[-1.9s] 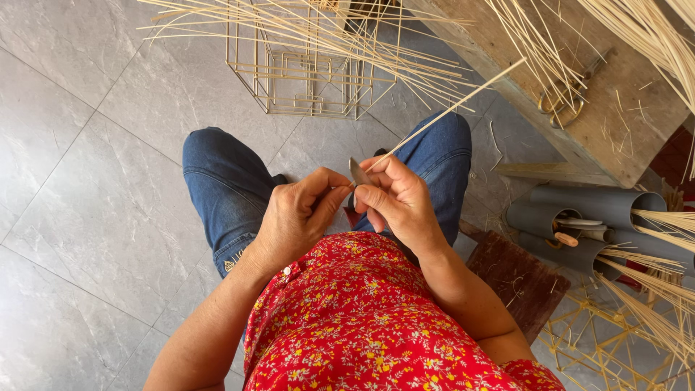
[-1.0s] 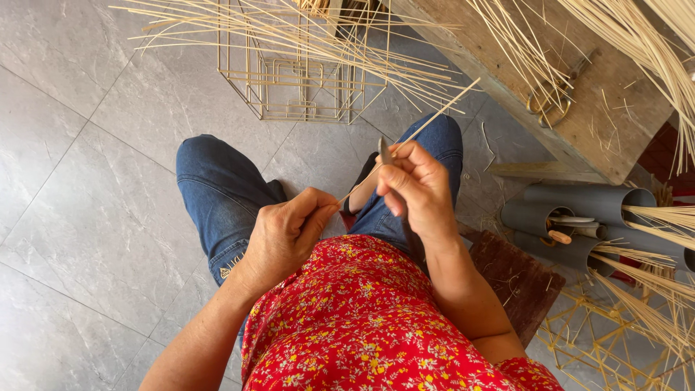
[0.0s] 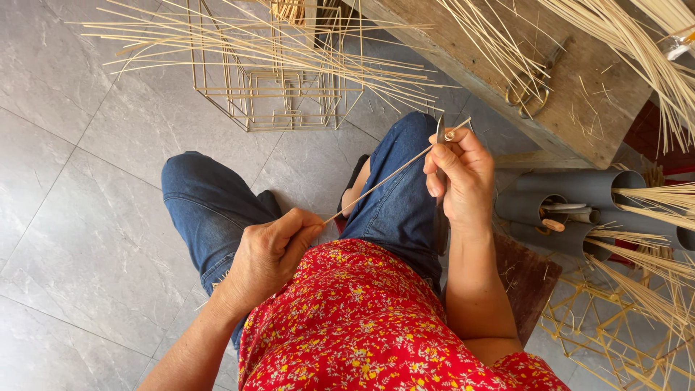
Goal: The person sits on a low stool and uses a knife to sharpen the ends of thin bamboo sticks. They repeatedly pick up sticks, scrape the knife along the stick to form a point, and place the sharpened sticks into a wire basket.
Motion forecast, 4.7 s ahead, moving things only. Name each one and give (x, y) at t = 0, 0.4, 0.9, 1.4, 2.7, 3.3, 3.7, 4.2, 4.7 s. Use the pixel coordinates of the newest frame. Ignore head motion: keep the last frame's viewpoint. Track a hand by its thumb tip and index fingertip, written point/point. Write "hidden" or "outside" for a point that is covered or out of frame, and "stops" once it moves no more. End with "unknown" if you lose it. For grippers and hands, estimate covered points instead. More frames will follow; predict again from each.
black-handled knife: (442, 177) (452, 174) (497, 171) (410, 202) (447, 77) (333, 60) (334, 58) (332, 64) (328, 67)
short thin bamboo stick: (394, 173) (398, 174) (357, 164) (367, 121) (470, 34) hidden hidden hidden hidden
left hand: (316, 228)/(315, 225) (322, 228)/(321, 225) (289, 217)/(289, 217) (307, 194)/(313, 193) (263, 212)/(262, 203) (262, 228)/(263, 220) stops
right hand: (437, 143)/(435, 141) (453, 136)/(451, 135) (523, 125)/(518, 115) (400, 172)/(389, 144) (451, 29)/(443, 25) (306, 39)/(313, 37) (307, 37)/(315, 37) (293, 48)/(302, 46) (291, 53)/(296, 47)

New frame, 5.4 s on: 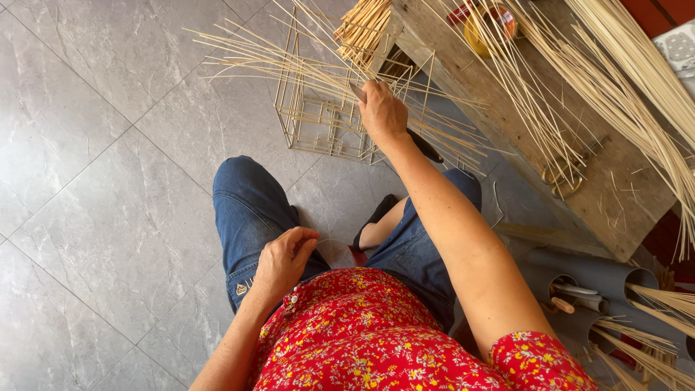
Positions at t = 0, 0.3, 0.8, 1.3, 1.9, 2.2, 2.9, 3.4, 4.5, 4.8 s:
black-handled knife: (392, 121) (394, 119) (394, 119) (390, 129) (415, 197) (414, 230) (382, 224) (438, 208) (395, 218) (468, 205)
long thin bamboo stick: hidden hidden (366, 93) (323, 109) (313, 159) (268, 195) (370, 203) (362, 214) (392, 197) (381, 209)
left hand: (314, 241)/(314, 235) (312, 241)/(312, 235) (322, 209)/(324, 203) (322, 141)/(329, 117) (302, 161)/(305, 158) (260, 199)/(264, 191) (318, 230)/(321, 228) (298, 242)/(302, 241) (347, 221)/(347, 217) (323, 232)/(326, 228)
right hand: (359, 102)/(367, 95) (360, 98)/(367, 91) (360, 98)/(366, 94) (356, 112)/(359, 109) (395, 162)/(386, 157) (429, 207)/(400, 206) (376, 218)/(370, 195) (437, 194)/(431, 177) (387, 214)/(383, 193) (470, 190)/(468, 174)

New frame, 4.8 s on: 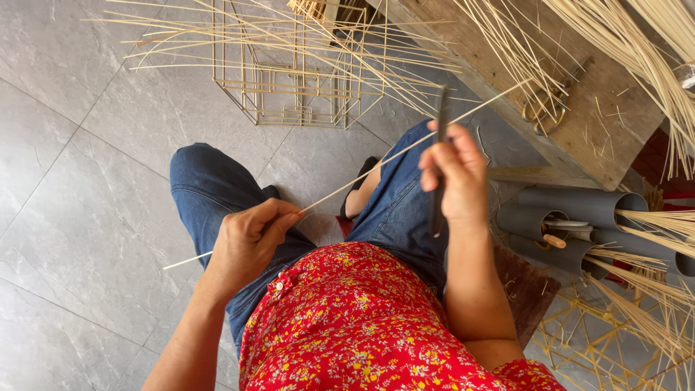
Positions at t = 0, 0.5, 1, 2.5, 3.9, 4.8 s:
black-handled knife: (440, 161) (380, 200) (421, 165) (478, 162) (361, 187) (445, 157)
long thin bamboo stick: (350, 182) (337, 169) (351, 176) (303, 170) (362, 149) (310, 166)
left hand: (292, 217)/(295, 213) (302, 199)/(304, 194) (302, 207)/(301, 207) (281, 193)/(285, 189) (301, 203)/(306, 205) (257, 208)/(262, 210)
right hand: (439, 145)/(435, 128) (373, 197)/(366, 162) (415, 153)/(409, 137) (477, 145)/(480, 117) (349, 183)/(338, 162) (446, 142)/(451, 108)

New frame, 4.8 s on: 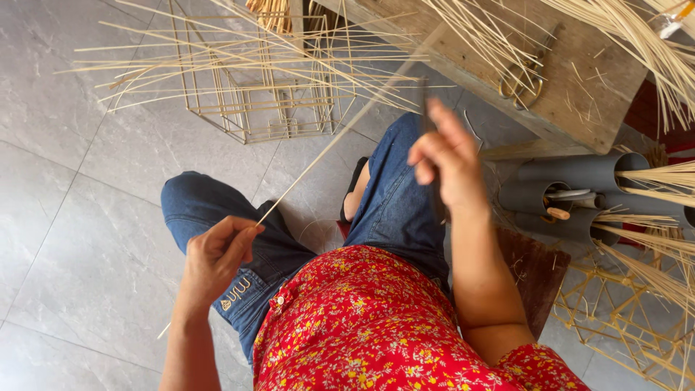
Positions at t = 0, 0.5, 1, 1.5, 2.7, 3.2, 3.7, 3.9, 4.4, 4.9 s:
black-handled knife: (430, 150) (380, 179) (464, 142) (347, 200) (367, 184) (391, 159) (376, 191) (374, 184) (349, 188) (411, 153)
long thin bamboo stick: (299, 179) (315, 190) (283, 190) (338, 169) (355, 140) (352, 143) (354, 126) (400, 113) (379, 108) (355, 150)
left hand: (252, 230)/(258, 230) (268, 227)/(274, 227) (226, 239)/(233, 236) (287, 221)/(291, 220) (282, 217)/(287, 209) (287, 212)/(290, 208) (289, 202)/(292, 198) (306, 205)/(311, 191) (292, 208)/(291, 203) (280, 219)/(283, 214)
right hand: (428, 135)/(428, 100) (369, 169)/(358, 151) (468, 119)/(471, 88) (335, 197)/(321, 175) (355, 176)/(345, 151) (382, 142)/(371, 122) (361, 176)/(347, 140) (365, 175)/(353, 156) (336, 185)/(325, 167) (403, 138)/(395, 113)

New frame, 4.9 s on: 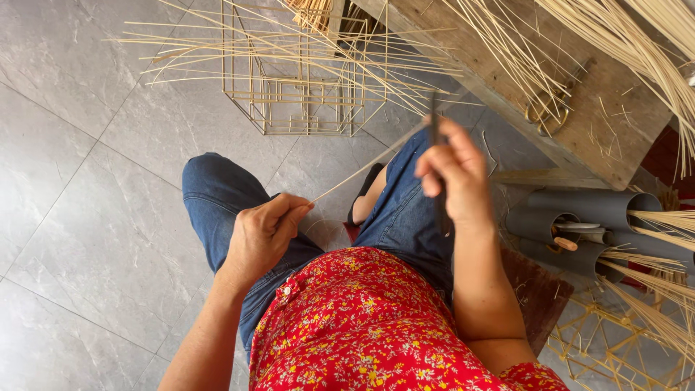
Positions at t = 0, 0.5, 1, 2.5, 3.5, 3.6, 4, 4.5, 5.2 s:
black-handled knife: (439, 163) (405, 177) (390, 189) (492, 58) (381, 79) (381, 78) (380, 77) (344, 78) (341, 79)
long thin bamboo stick: (386, 152) (375, 159) (398, 133) (524, 28) hidden hidden hidden hidden hidden
left hand: (303, 209)/(306, 205) (309, 205)/(311, 200) (314, 205)/(324, 213) (248, 189)/(255, 185) stops
right hand: (434, 147)/(428, 122) (399, 164)/(390, 146) (382, 182)/(372, 149) (508, 30)/(515, 13) (360, 69)/(371, 70) (358, 67)/(371, 70) (356, 63)/(369, 66) (320, 71)/(326, 57) (317, 70)/(326, 64)

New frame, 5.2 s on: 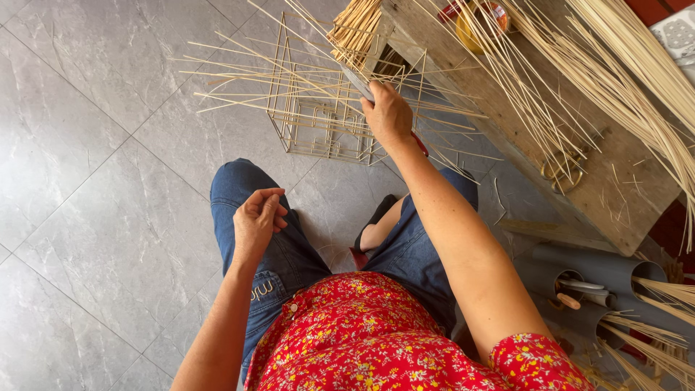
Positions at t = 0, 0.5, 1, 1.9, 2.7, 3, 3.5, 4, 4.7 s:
black-handled knife: (382, 110) (390, 97) (395, 91) (446, 74) (568, 77) (608, 97) (648, 165) (649, 212) (596, 223)
long bamboo stick with curled end: hidden hidden (378, 66) (425, 57) (549, 68) (596, 75) (634, 145) (649, 187) (596, 185)
left hand: (275, 195)/(283, 193) (276, 200)/(284, 196) (279, 198)/(286, 193) (351, 138)/(354, 129) (365, 142)/(366, 128) (365, 136)/(372, 129) (377, 132)/(380, 129) (378, 117)/(396, 100) (424, 170)/(441, 158)
right hand: (361, 98)/(371, 94) (370, 84)/(378, 82) (375, 76)/(380, 77) (424, 60)/(428, 60) (558, 56)/(556, 59) (614, 63)/(609, 69) (662, 142)/(659, 144) (687, 195)/(684, 195) (576, 203)/(581, 198)

